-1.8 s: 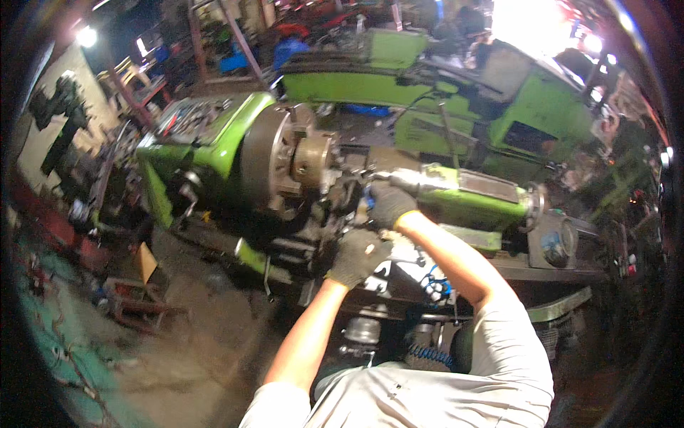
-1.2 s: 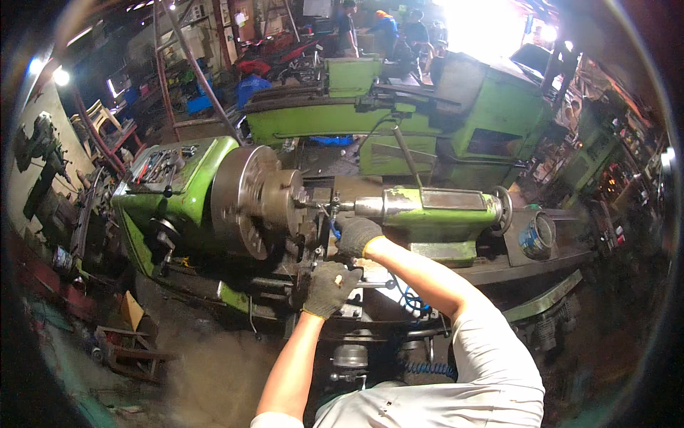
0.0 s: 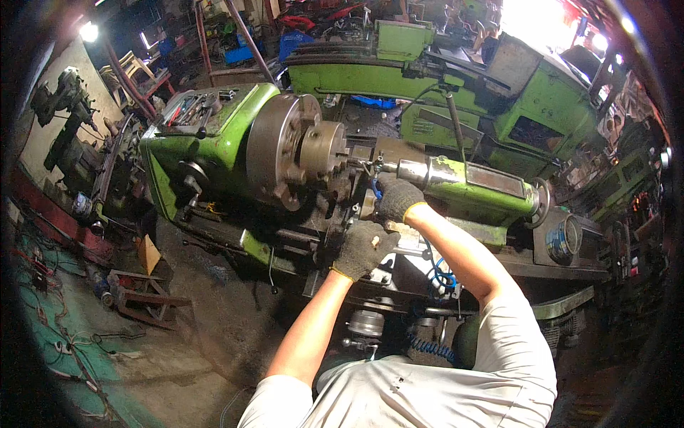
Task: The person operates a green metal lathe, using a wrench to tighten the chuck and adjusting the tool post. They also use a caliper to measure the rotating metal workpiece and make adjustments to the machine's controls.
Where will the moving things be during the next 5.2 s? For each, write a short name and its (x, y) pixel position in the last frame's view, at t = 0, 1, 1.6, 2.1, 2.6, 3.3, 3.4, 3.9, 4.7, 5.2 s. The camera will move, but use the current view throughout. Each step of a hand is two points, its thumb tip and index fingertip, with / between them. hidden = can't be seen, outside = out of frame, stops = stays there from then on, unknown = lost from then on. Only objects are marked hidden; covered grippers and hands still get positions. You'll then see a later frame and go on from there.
blue air blow gun: (376, 187) (375, 190) (491, 219) (399, 244) stops
left hand: (398, 238)/(382, 241) (398, 237)/(380, 242) (382, 239)/(380, 234) (376, 233)/(371, 227) (335, 232)/(334, 232) (350, 233)/(350, 225) (355, 238)/(351, 231) (323, 236)/(324, 232) (278, 283)/(289, 285) (258, 235)/(250, 232)
right hand: (380, 201)/(383, 187) (381, 204)/(386, 186) (474, 226)/(476, 208) (466, 277)/(480, 259) (525, 201)/(528, 195) (537, 218)/(541, 210) (517, 264)/(519, 256) (469, 334)/(469, 331) (428, 383)/(427, 378) (406, 366)/(407, 363)

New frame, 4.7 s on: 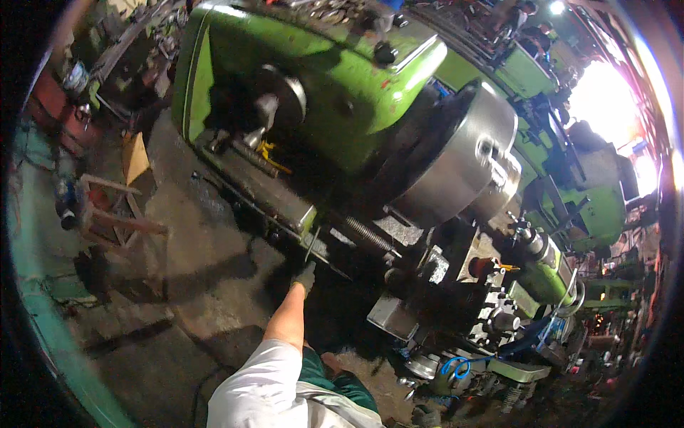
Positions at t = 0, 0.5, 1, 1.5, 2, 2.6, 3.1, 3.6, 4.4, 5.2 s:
long-handled steel chuck wrench: (262, 214) (255, 208) (249, 201) (242, 195) (227, 184) outside outside outside (493, 323) (544, 176)
round steel lathe chuck: (462, 163) (462, 163) (462, 163) (462, 163) (462, 163) (462, 163) (462, 163) (462, 163) (462, 163) (476, 164)
gear lever with black knob: (389, 41) (389, 41) (342, 20) (349, 23) stops
left hand: (297, 260)/(307, 265) (328, 218)/(311, 205) (333, 28)/(321, 21) (267, 202)/(272, 202) (253, 177)/(254, 176) (399, 31)/(379, 18) unknown
right hand: (414, 405)/(412, 399) (400, 385)/(398, 381) (399, 386)/(397, 385) (358, 410)/(356, 410) (365, 414)/(372, 413) (437, 406)/(446, 406) (461, 427)/(452, 426) (526, 424)/(526, 423) (511, 350)/(525, 337) (553, 200)/(556, 203)

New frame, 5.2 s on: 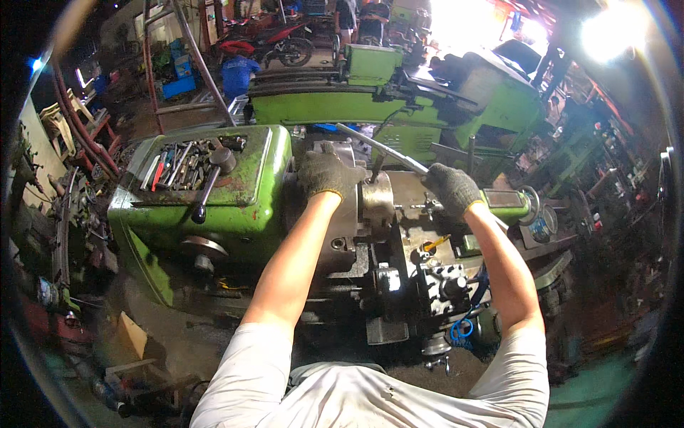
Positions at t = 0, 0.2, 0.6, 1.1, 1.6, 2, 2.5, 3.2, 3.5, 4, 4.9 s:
long-handled steel chuck wrench: (411, 164) (407, 158) (414, 161) (391, 147) (368, 152) (410, 200) (381, 135) (363, 137) (357, 135) (363, 135) (355, 139)
small steel sleeve: (399, 208) (399, 208) (399, 208) (399, 208) (399, 208) (399, 208) (386, 208) (404, 228) (381, 265) (384, 268) (405, 299)
left hand: (361, 174)/(325, 145) (363, 164)/(335, 130) (376, 154)/(351, 151) (396, 192)/(389, 173) (400, 185)/(405, 156) (404, 173)/(393, 150) (375, 157)/(369, 143) (398, 166)/(386, 136) (396, 165)/(386, 138) (392, 164)/(384, 138) (371, 156)/(366, 136)
right hand: (425, 181)/(433, 177) (420, 168)/(425, 164) (467, 181)/(474, 171) (417, 115)/(415, 98) (486, 201)/(484, 169) (379, 288)/(374, 283) (388, 209)/(387, 212) (405, 235)/(413, 228) (385, 276)/(394, 265) (377, 279)/(384, 270) (375, 318)/(370, 299)

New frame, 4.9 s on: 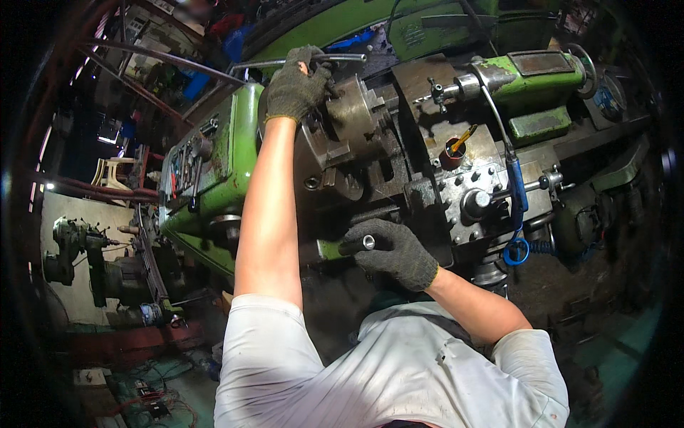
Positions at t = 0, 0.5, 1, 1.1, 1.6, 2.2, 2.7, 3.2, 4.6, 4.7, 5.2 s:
long-handled steel chuck wrench: (299, 61) (305, 55) (296, 57) (294, 57) (302, 59) (300, 58) (299, 48) (292, 46) (296, 65) stops
small steel sleeve: (369, 242) (327, 255) (315, 233) (335, 221) (396, 192) hidden hidden hidden hidden hidden hidden
left hand: (325, 69)/(313, 51) (333, 61)/(320, 43) (332, 60)/(316, 42) (337, 59)/(320, 40) (331, 61)/(318, 45) (318, 65)/(311, 49) (326, 38)/(323, 31) (310, 36)/(305, 26) (326, 54)/(312, 49) (328, 53)/(314, 48) (336, 52)/(323, 51)
right hand: (357, 262)/(350, 238) (329, 272)/(332, 248) (322, 250)/(333, 232) (350, 218)/(354, 203) (409, 202)/(417, 180) (600, 190)/(609, 190) (517, 343)/(521, 341) outside (544, 362)/(552, 359) (542, 360)/(550, 357) (534, 337)/(543, 334)

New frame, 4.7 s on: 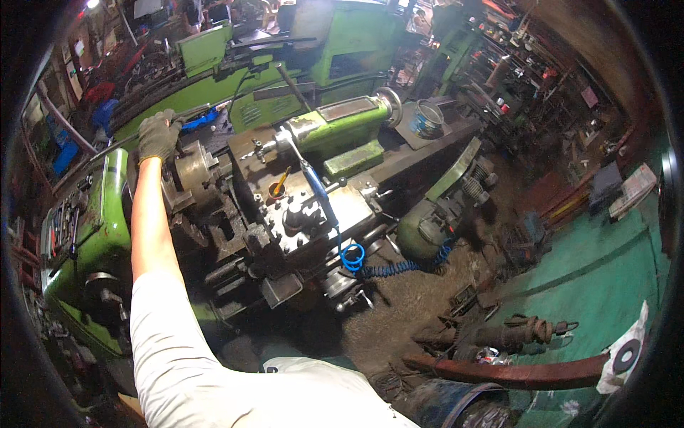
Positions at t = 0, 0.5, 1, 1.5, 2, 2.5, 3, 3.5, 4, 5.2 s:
long-handled steel chuck wrench: (156, 128) (156, 126) (166, 125) (159, 129) (153, 134) (148, 140) (156, 137) (154, 135) stops
small steel sleeve: hidden hidden hidden (250, 228) (245, 228) (251, 231) (212, 250) (196, 250) (205, 247) (214, 240)
left hand: (180, 121)/(170, 117) (186, 120)/(176, 119) (192, 122)/(183, 115) (188, 124)/(182, 115) (183, 132)/(175, 124) (190, 133)/(184, 126) (189, 136)/(183, 125) (186, 130)/(176, 125) (186, 129)/(176, 123) (183, 125)/(173, 120)
right hand: (442, 331)/(450, 327) (416, 316)/(426, 312) (331, 296)/(343, 269) (252, 237)/(249, 223) (244, 246)/(241, 234) (254, 240)/(254, 225) (210, 261)/(213, 233) (193, 263)/(196, 226) (210, 249)/(208, 233) (226, 241)/(209, 237)

